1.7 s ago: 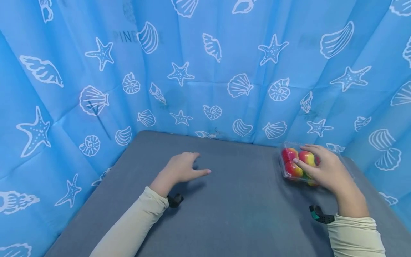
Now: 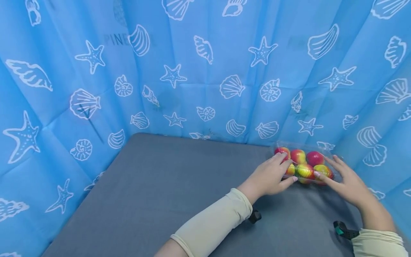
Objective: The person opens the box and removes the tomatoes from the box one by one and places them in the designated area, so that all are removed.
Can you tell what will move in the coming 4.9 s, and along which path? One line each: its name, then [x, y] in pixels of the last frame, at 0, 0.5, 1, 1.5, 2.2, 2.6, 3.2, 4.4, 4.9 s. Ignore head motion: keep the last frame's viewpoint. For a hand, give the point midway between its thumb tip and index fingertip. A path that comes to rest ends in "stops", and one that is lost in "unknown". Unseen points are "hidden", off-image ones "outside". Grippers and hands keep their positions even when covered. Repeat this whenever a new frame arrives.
clear plastic clamshell box: [303, 166] [304, 165] [303, 165] [287, 165] [242, 163] [229, 165] stops
left hand: [299, 171] [297, 170] [297, 174] [278, 172] [230, 171] [216, 173] [212, 172] [200, 155] [202, 164]
right hand: [326, 165] [326, 169] [325, 170] [307, 172] [267, 174] [255, 175] [251, 174] [263, 161] [265, 165]

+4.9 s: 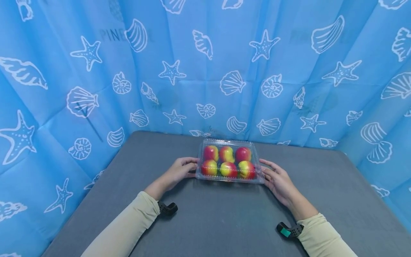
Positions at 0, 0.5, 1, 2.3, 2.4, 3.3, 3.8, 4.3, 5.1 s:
right hand: [266, 163] [266, 163] [265, 163] [262, 168] [262, 169] [261, 169] [262, 168] [262, 169] [257, 170]

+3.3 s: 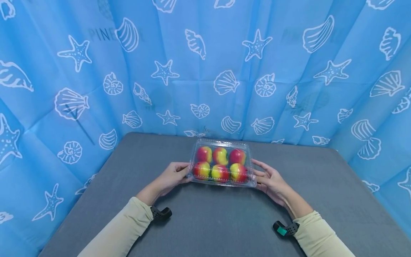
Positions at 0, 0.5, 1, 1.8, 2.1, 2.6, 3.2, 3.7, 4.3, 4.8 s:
clear plastic clamshell box: [221, 165] [220, 164] [221, 165] [224, 164] [222, 165] [225, 167] [226, 175] [227, 184] stops
left hand: [198, 167] [198, 166] [199, 167] [201, 168] [199, 169] [200, 170] [199, 169] [199, 172] [204, 169] [212, 177]
right hand: [256, 168] [257, 167] [256, 168] [252, 169] [251, 171] [254, 172] [256, 170] [256, 172] [260, 168] [264, 164]

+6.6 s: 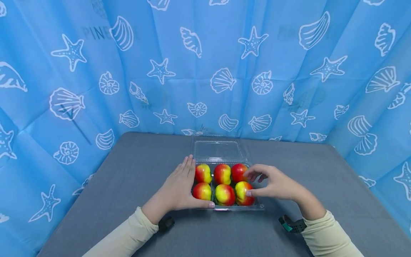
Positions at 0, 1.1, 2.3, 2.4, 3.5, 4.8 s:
red and yellow tomato: [244, 193] [245, 193] [251, 179] [253, 177] [277, 158] [286, 164]
right hand: [249, 185] [247, 191] [261, 174] [263, 172] [288, 155] [296, 159]

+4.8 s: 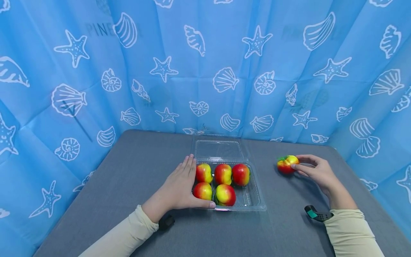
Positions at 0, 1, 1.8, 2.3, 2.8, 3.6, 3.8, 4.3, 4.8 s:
red and yellow tomato: [288, 165] [298, 169] [301, 173] stops
right hand: [298, 160] [309, 167] [314, 171] [317, 156] [309, 150] [272, 161] [267, 163] [257, 169] [253, 170]

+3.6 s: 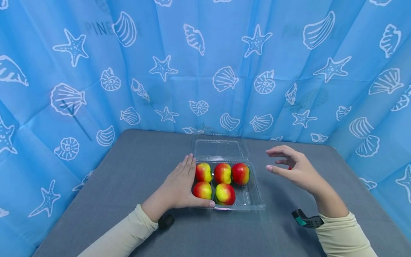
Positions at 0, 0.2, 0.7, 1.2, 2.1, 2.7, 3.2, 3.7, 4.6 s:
right hand: [271, 160] [267, 162] [256, 169] [253, 169] [249, 170] [247, 173] [246, 176] [246, 178] [254, 170]

